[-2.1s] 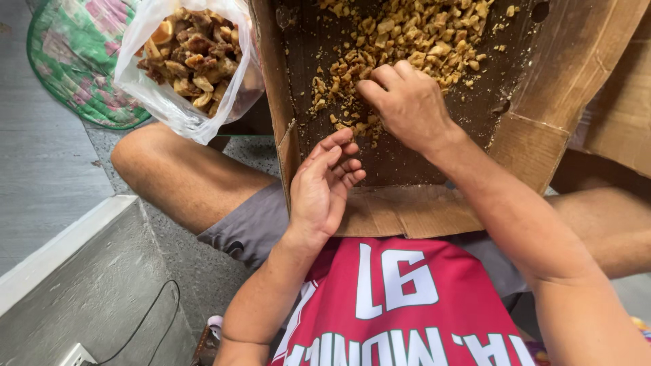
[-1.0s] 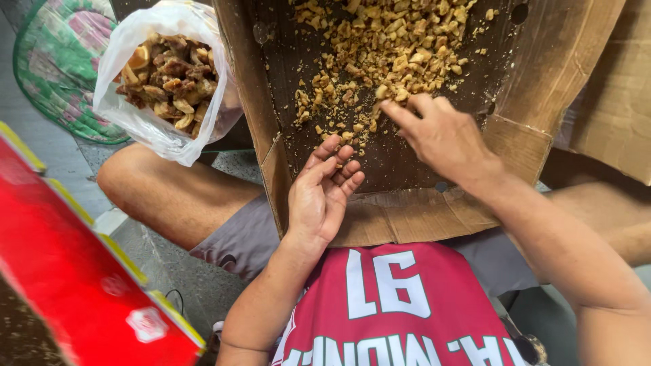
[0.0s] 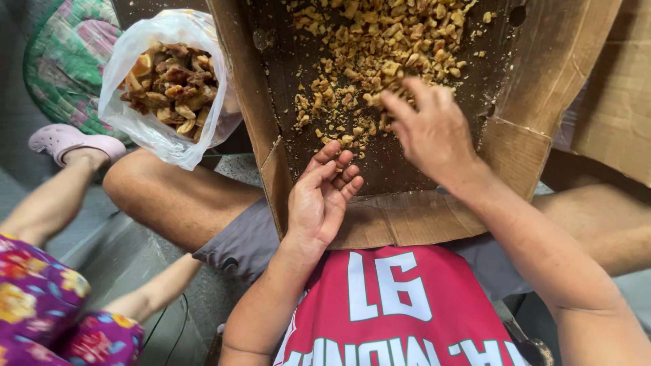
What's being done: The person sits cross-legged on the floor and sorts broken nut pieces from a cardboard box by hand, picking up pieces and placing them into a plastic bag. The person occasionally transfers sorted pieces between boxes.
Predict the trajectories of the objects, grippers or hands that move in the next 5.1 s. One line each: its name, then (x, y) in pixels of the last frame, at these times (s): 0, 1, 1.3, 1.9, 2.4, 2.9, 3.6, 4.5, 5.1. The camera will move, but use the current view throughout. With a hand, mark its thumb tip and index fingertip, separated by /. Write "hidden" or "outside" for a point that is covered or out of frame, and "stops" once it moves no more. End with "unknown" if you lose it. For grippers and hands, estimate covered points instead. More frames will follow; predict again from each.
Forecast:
pile of golden broken nut pieces: (378, 56) (379, 57) (375, 49) (381, 62) (381, 62) (375, 25) (367, 51) (365, 57) hidden
small golden nut crumb: (339, 170) (337, 174) (334, 176) (329, 179) (330, 178) (328, 174) (325, 170) (327, 168) (327, 163)
small tan nut piece: hidden hidden hidden (434, 96) (425, 124) hidden hidden hidden hidden
left hand: (329, 165)/(334, 148) (328, 167)/(332, 151) (322, 167)/(330, 151) (318, 173)/(325, 157) (320, 170)/(327, 155) (318, 167)/(325, 151) (314, 164)/(322, 149) stops
right hand: (397, 126)/(389, 95) (387, 137)/(374, 116) (356, 86)/(360, 73) (439, 93)/(429, 95) (436, 127)/(422, 122) (333, 92)/(345, 36) (384, 119)/(372, 83) (387, 102)/(389, 54) unknown

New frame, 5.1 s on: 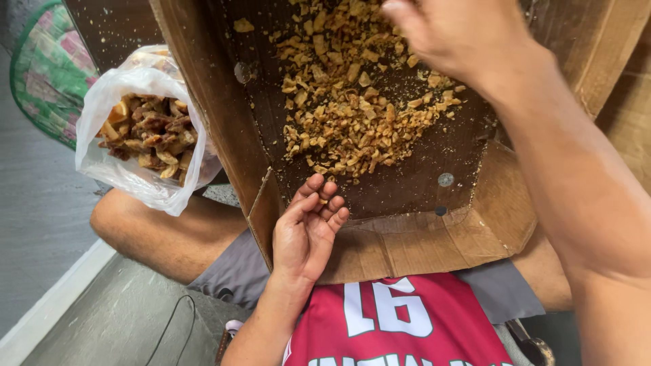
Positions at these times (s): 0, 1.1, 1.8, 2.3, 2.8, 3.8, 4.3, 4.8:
pale yellow nut chunk: hidden hidden hidden hidden (406, 133) (403, 205) hidden hidden

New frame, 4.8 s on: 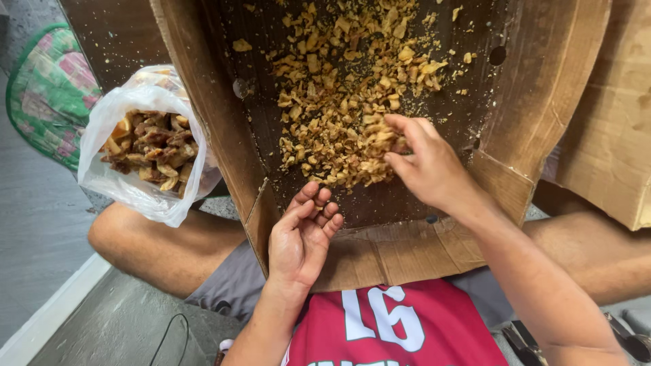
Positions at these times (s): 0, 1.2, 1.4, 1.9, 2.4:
pile of golden broken nut pieces: (346, 107) (339, 114) (329, 121) (342, 135) (470, 309)
left hand: (307, 201)/(315, 185) (306, 207)/(311, 189) (305, 200)/(312, 183) (310, 201)/(318, 179) (468, 340)/(484, 305)
right hand: (397, 151)/(398, 114) outside (362, 68)/(355, 49) (311, 55)/(288, 24) (467, 254)/(479, 258)

